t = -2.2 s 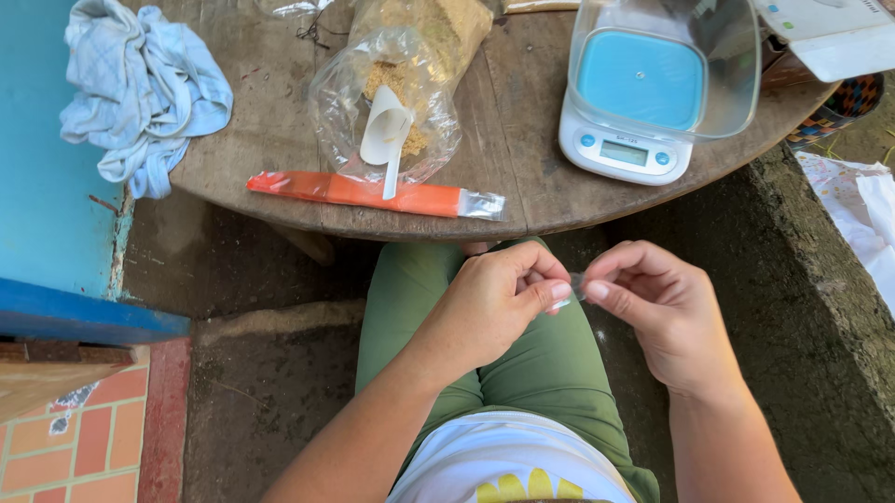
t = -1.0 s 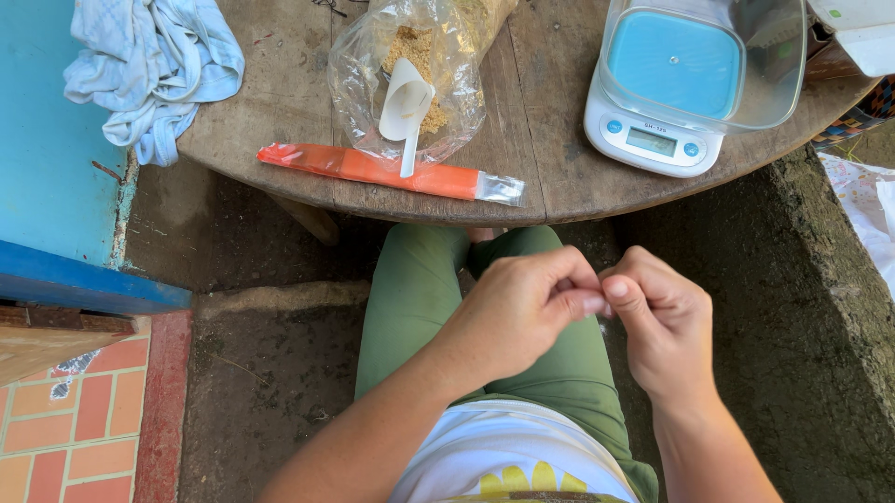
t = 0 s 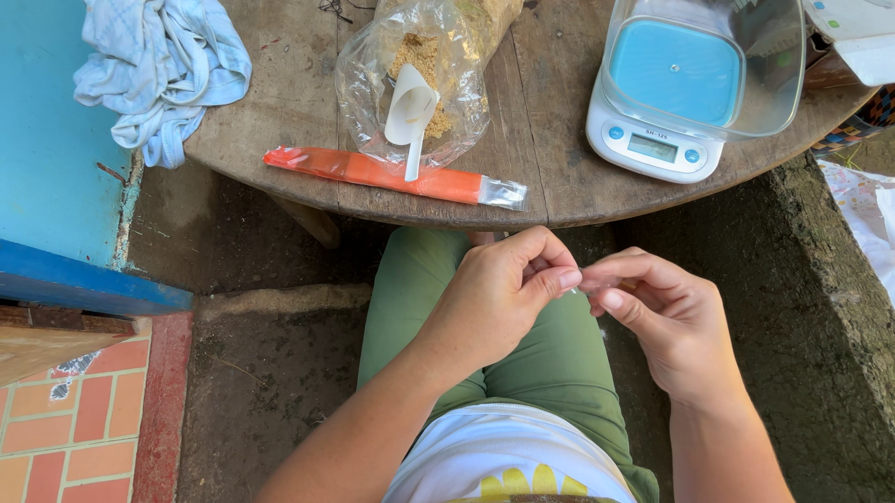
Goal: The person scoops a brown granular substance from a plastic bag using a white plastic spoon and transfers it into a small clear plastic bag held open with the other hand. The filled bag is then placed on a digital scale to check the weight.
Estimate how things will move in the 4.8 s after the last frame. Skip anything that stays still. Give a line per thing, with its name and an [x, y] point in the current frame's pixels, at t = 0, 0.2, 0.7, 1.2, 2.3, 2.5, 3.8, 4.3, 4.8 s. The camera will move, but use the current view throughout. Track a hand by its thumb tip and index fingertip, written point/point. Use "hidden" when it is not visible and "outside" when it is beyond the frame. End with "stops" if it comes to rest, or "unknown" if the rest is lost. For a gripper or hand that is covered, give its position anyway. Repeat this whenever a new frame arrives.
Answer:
left hand: [575, 274]/[566, 274] [587, 286]/[574, 286] [587, 286]/[577, 285] [589, 281]/[574, 278] [590, 281]/[576, 280] [585, 278]/[574, 277] [588, 289]/[581, 284] [587, 280]/[576, 279] [580, 283]/[573, 284]
right hand: [601, 294]/[592, 278] [601, 290]/[600, 289] [598, 291]/[596, 285] [601, 287]/[603, 284] [603, 291]/[605, 292] [609, 291]/[611, 289] [598, 285]/[596, 297] [607, 281]/[605, 295] [598, 288]/[594, 281]

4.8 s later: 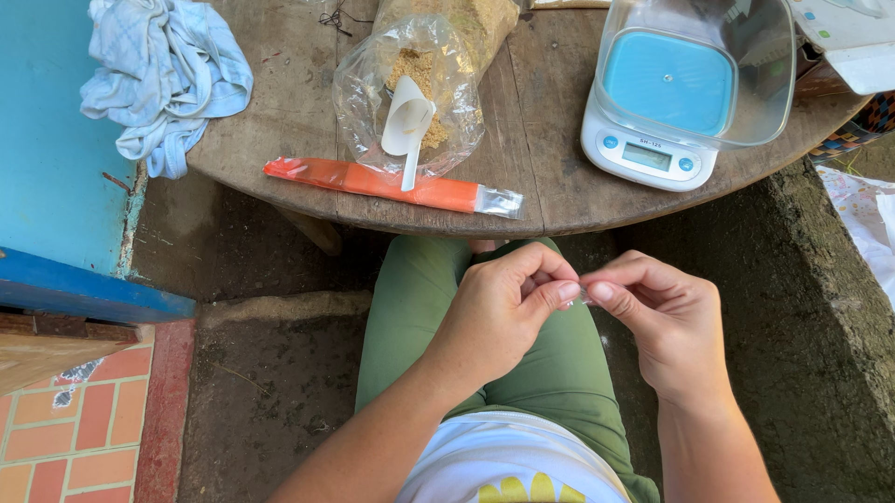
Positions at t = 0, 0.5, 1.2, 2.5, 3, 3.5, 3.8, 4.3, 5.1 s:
narrow clear plastic bag: [583, 295] [590, 284] [592, 302] [580, 294] [589, 285] [604, 310] [593, 287] [566, 274] [555, 315]
left hand: [576, 285]/[569, 286] [560, 286]/[551, 298] [583, 308]/[576, 304] [567, 292]/[562, 291] [564, 294]/[559, 293] [589, 317]/[579, 312] [574, 301]/[572, 277] [543, 275]/[544, 277] [387, 145]/[366, 125]
right hand: [595, 291]/[591, 284] [614, 280]/[613, 260] [593, 293]/[602, 295] [600, 285]/[615, 244] [609, 280]/[635, 230] [610, 283]/[636, 253] [622, 279]/[652, 236] [576, 283]/[587, 232] [566, 260]/[561, 234]

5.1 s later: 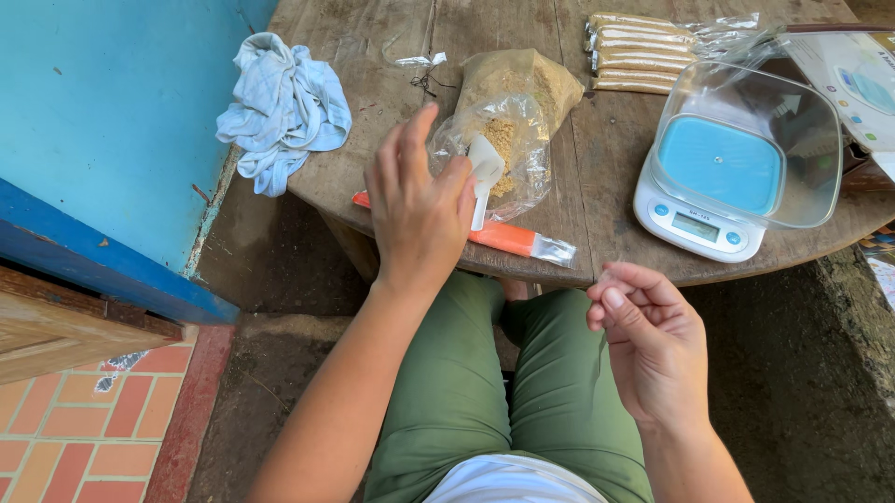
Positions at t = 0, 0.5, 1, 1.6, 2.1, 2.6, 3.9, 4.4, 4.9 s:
narrow clear plastic bag: [600, 342] [605, 336] [602, 332] [602, 346] [606, 339] [609, 356] [613, 377] [608, 373] [590, 362]
white paper funnel: [484, 163] [471, 147] [460, 153] [430, 185] [491, 245] [502, 248] [537, 267] [540, 266] [517, 247]
left hand: [475, 178]/[463, 160] [457, 129]/[442, 135] [442, 141]/[428, 149] [361, 167]/[355, 173] [424, 207]/[420, 214] [435, 208]/[431, 213] [495, 218]/[481, 219] [507, 217]/[505, 216] [549, 271]/[553, 254]
right hand: [615, 294]/[612, 271] [612, 295]/[611, 287] [610, 294]/[606, 286] [610, 301]/[607, 292] [606, 321]/[604, 308] [599, 327]/[600, 315] [602, 343]/[592, 322] [598, 337]/[593, 315] [587, 338]/[586, 306]

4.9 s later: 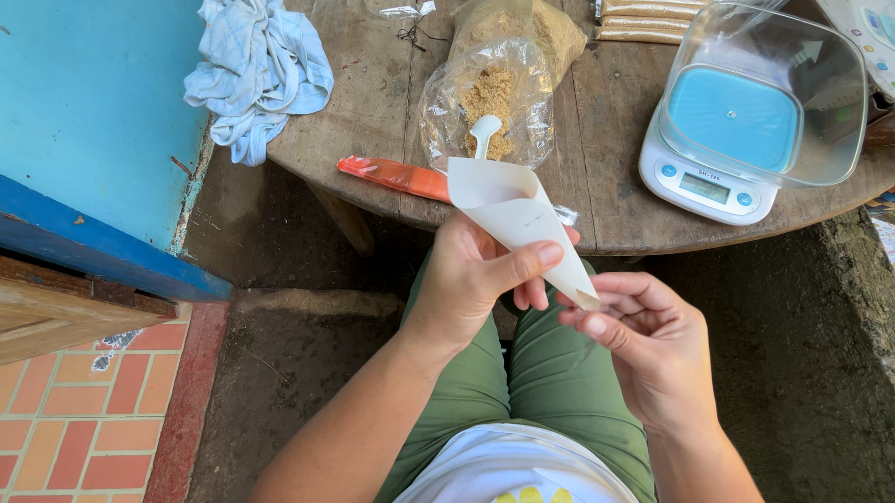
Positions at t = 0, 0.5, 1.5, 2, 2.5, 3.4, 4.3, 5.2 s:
narrow clear plastic bag: [593, 342] [596, 343] [575, 356] [546, 356] [544, 355] [583, 318] [592, 321] [575, 335]
white paper funnel: [515, 221] [508, 227] [511, 230] [546, 222] [560, 221] [616, 189] [618, 201] [583, 224]
white plastic spoon: [482, 138] [482, 138] [482, 138] [482, 138] [482, 138] [465, 139] [455, 146] [432, 157]
left hand: [550, 249]/[554, 229] [549, 245]/[556, 233] [557, 256]/[566, 248] [576, 266]/[576, 237] [573, 270]/[572, 223] [477, 183]/[471, 172] [454, 153]/[437, 184] [351, 160]/[361, 183]
right hand: [591, 317]/[589, 283] [593, 314]/[600, 277] [583, 311]/[590, 287] [579, 308]/[569, 291] [572, 311]/[563, 301] [607, 277]/[601, 258] [611, 284]/[607, 267] [599, 293]/[594, 278]

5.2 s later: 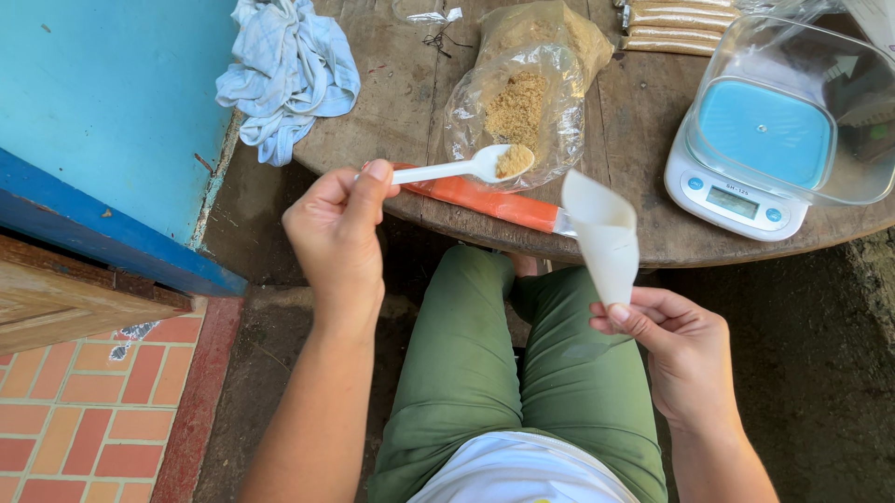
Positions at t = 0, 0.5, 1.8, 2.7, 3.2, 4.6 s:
narrow clear plastic bag: [592, 349] [610, 366] [637, 343] [615, 334] hidden [678, 296]
white paper funnel: [604, 238] [586, 285] [646, 243] [697, 214] [752, 215] [878, 193]
white plastic spoon: [461, 168] [511, 229] [476, 185] [508, 155] stops
left hand: [379, 166]/[387, 188] [434, 187]/[422, 224] [412, 192]/[404, 191] [559, 229]/[551, 204] [702, 293]/[694, 254] [669, 315]/[676, 292]
right hand: [618, 308]/[613, 292] [618, 346]/[608, 330] [655, 312]/[650, 294] [660, 302]/[648, 285] [669, 301]/[663, 281] [751, 273]/[731, 259]

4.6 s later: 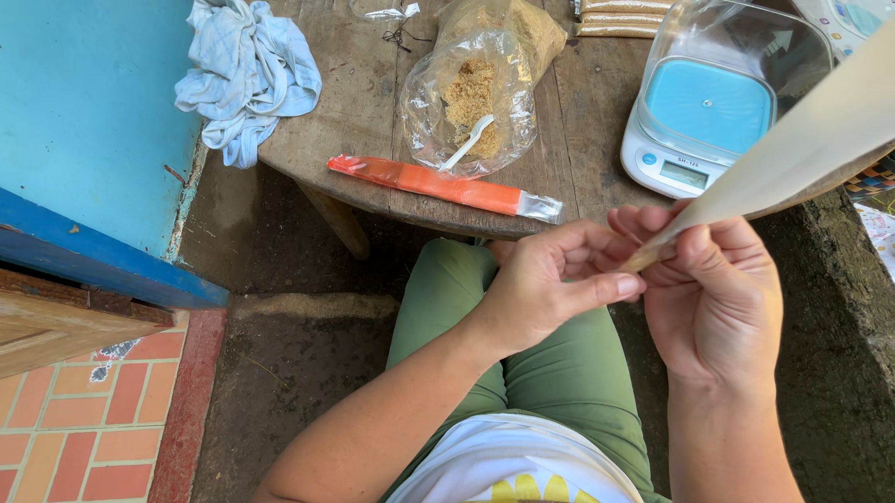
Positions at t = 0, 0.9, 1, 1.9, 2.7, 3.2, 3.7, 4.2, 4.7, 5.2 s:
narrow clear plastic bag: [636, 263] [638, 265] [635, 265] [612, 276] [622, 271] [598, 295] [627, 269] [639, 255] [635, 259] [623, 248]
white paper funnel: [804, 147] [813, 119] [816, 117] [736, 134] [829, 103] [781, 97] [833, 99] [842, 120] [832, 119] [758, 96]
left hand: [629, 282]/[636, 260] [611, 293]/[608, 304] [612, 305]/[606, 300] [609, 261]/[619, 247] [601, 298]/[614, 285] [621, 280]/[617, 270] [599, 300]/[595, 289] [564, 305]/[561, 301] [561, 319]/[559, 302] [622, 265]/[622, 256]
right hand: [700, 233]/[681, 223] [726, 218]/[705, 211] [718, 221]/[699, 213] [666, 232]/[649, 216] [732, 217]/[720, 207] [701, 214]/[694, 206] [757, 188]/[741, 187] [795, 178]/[784, 180] [784, 179]/[774, 180] [685, 209]/[677, 195]

